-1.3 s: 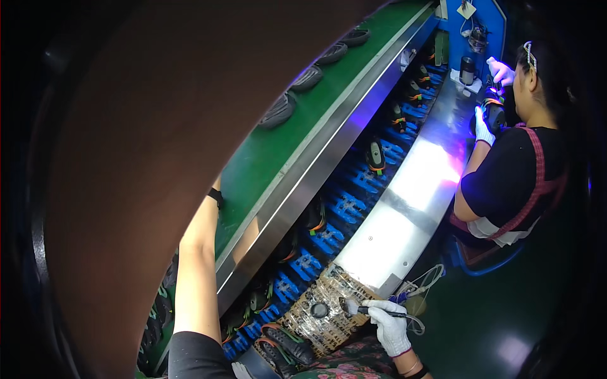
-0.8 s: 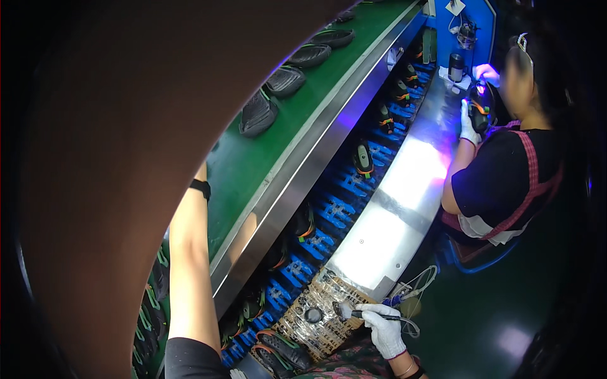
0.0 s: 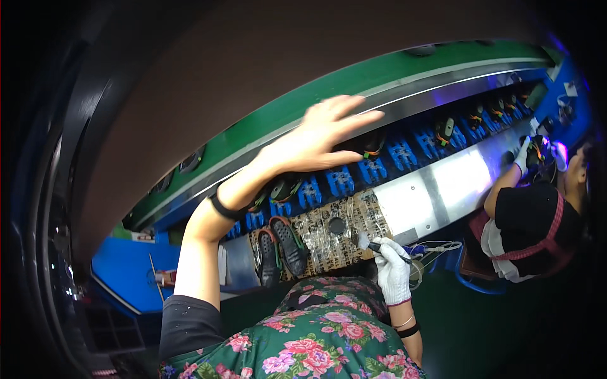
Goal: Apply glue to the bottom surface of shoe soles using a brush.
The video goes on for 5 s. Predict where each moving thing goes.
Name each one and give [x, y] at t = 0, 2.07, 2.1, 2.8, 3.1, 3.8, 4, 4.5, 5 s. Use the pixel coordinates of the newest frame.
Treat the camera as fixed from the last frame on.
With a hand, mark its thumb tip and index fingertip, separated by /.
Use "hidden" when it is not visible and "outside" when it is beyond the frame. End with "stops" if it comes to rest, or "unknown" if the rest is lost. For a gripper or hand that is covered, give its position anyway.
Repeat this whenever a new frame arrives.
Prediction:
glue brush with black handle: [381, 248] [356, 243] [352, 246] [320, 265] [324, 259] [323, 247] [318, 256] [303, 270] [322, 260]
black shoe sole with orange and green trim: hidden [267, 272] [275, 279] [312, 270] [316, 261] [321, 258] [319, 256] [315, 246] [310, 246]
left hand: [356, 158]/[377, 115] [224, 239]/[230, 235] [242, 239]/[250, 237] [283, 256]/[330, 259] [286, 245]/[328, 233] [288, 250]/[339, 236] [284, 249]/[328, 237] [291, 252]/[333, 245] [273, 237]/[326, 226]
right hand: [384, 248]/[384, 240] [368, 241]/[363, 229] [364, 245]/[358, 232] [323, 272]/[320, 258] [326, 267]/[322, 258] [326, 274]/[316, 260] [322, 274]/[315, 258] [314, 288]/[298, 275] [329, 278]/[318, 271]

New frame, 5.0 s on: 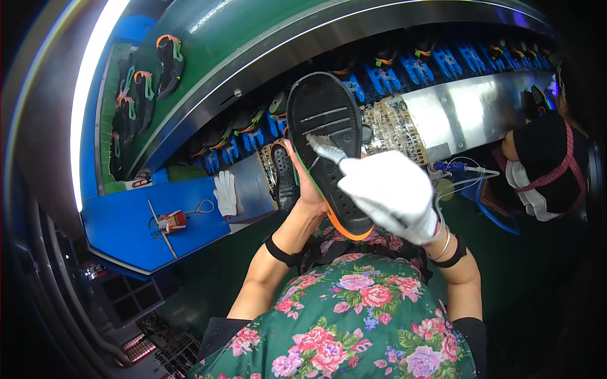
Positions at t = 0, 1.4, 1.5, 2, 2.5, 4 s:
glue brush with black handle: [353, 169] [374, 185] [378, 181] [385, 181] [388, 186] [378, 198]
black shoe sole with orange and green trim: [330, 153] [317, 119] [315, 116] [321, 106] [321, 100] [382, 122]
left hand: [279, 147]/[346, 130] [259, 118]/[350, 125] [255, 117]/[347, 119] [263, 106]/[356, 101] [263, 101]/[355, 98] [331, 80]/[396, 110]
right hand: [361, 194]/[349, 184] [376, 198]/[374, 183] [378, 193]/[377, 183] [384, 190]/[383, 175] [388, 197]/[387, 185] [384, 216]/[372, 207]

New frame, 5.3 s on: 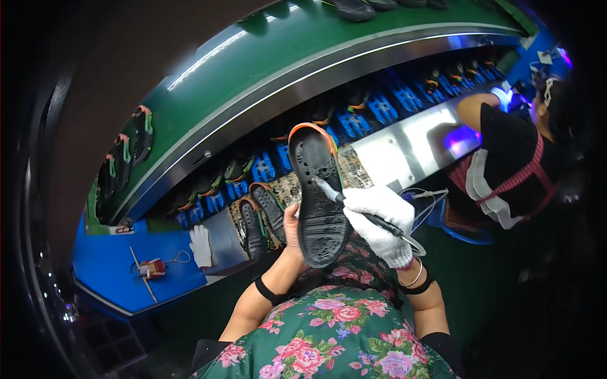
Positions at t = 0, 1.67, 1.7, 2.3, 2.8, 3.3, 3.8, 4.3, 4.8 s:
glue brush with black handle: [353, 206] [328, 193] [326, 193] [333, 198] [324, 221] [330, 231] [336, 225] [327, 248] [330, 228]
black shoe sole with orange and green trim: [319, 196] [314, 202] [314, 200] [302, 187] [289, 167] [289, 165] [308, 164] [336, 176] [333, 161]
left hand: [291, 198]/[326, 188] [292, 201]/[327, 193] [293, 200]/[328, 193] [278, 186]/[325, 170] [274, 170]/[318, 155] [267, 168]/[304, 145] [272, 168]/[326, 153] [294, 178]/[326, 176] [294, 162]/[325, 161]
right hand: [351, 212]/[351, 202] [335, 225]/[321, 212] [335, 224]/[322, 212] [334, 221]/[330, 209] [332, 231]/[329, 220] [331, 247]/[324, 237] [339, 238]/[333, 228] [333, 267]/[320, 258] [332, 242]/[328, 232]

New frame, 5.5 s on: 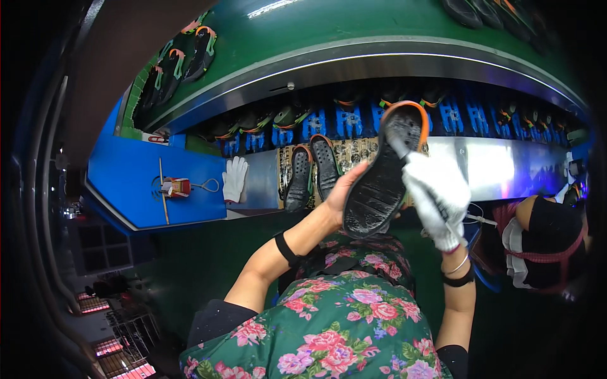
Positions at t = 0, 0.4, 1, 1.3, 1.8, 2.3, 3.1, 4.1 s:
glue brush with black handle: [415, 169] [413, 187] [421, 200] [432, 214] [458, 203] [421, 204] stops
black shoe sole with orange and green trim: [384, 172] [255, 74] hidden hidden hidden hidden hidden hidden
black shoe sole with orange and green trim: hidden hidden hidden [452, 10] [342, 154] [382, 225] [408, 196] [375, 171]
left hand: [362, 158]/[397, 170] [204, 80]/[270, 47] [440, 35]/[417, 7] [452, 19]/[449, 14] [315, 89]/[320, 88] [357, 189]/[404, 222] [370, 173]/[418, 190] [347, 171]/[387, 178]
right hand: [411, 180]/[413, 167] [419, 194]/[419, 181] [424, 202]/[425, 193] [433, 217]/[436, 208] [464, 206]/[466, 196] [426, 212]/[425, 197] [413, 230]/[418, 210] [410, 231]/[415, 215]

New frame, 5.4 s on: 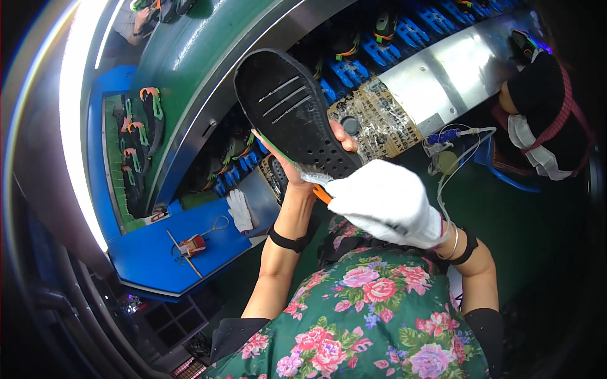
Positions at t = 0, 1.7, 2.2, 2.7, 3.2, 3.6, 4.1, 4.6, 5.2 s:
glue brush with black handle: [343, 191] [365, 186] [361, 194] [382, 184] [380, 194] [384, 190] [388, 194] [392, 189] [403, 173]
black shoe sole with orange and green trim: [296, 123] [285, 106] [297, 108] [298, 107] [297, 99] [317, 88] [329, 85] [332, 81] [337, 78]
left hand: [248, 140]/[329, 126] [238, 123]/[322, 111] [242, 128]/[329, 97] [252, 115]/[336, 109] [273, 116]/[342, 116] [261, 99]/[358, 101] [261, 93]/[369, 101] [262, 91]/[371, 101] [260, 82]/[370, 81]
right hand: [351, 211]/[336, 199] [374, 207]/[363, 192] [371, 212]/[368, 207] [385, 194]/[385, 184] [380, 214]/[367, 208] [390, 219]/[383, 212] [392, 223]/[387, 216] [396, 221]/[391, 210] [403, 199]/[397, 190]

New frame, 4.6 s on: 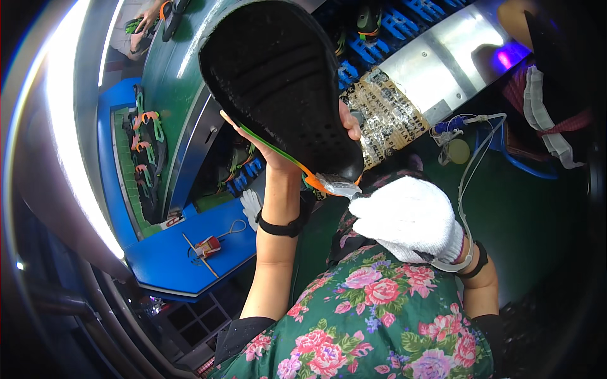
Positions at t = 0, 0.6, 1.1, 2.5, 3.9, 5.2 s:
glue brush with black handle: [365, 199] [375, 182] [382, 170] [374, 197] [418, 152] [386, 136]
black shoe sole with orange and green trim: [285, 97] [295, 90] [292, 91] [356, 104] [370, 127] [348, 89]
left hand: [220, 121]/[331, 109] [222, 109]/[333, 85] [236, 100]/[321, 79] [291, 79]/[377, 87] [331, 142]/[378, 120] [309, 106]/[385, 75]
right hand: [372, 232]/[360, 223] [378, 209]/[364, 203] [383, 179]/[379, 165] [387, 214]/[378, 202] [416, 167]/[416, 149] [394, 166]/[382, 152]

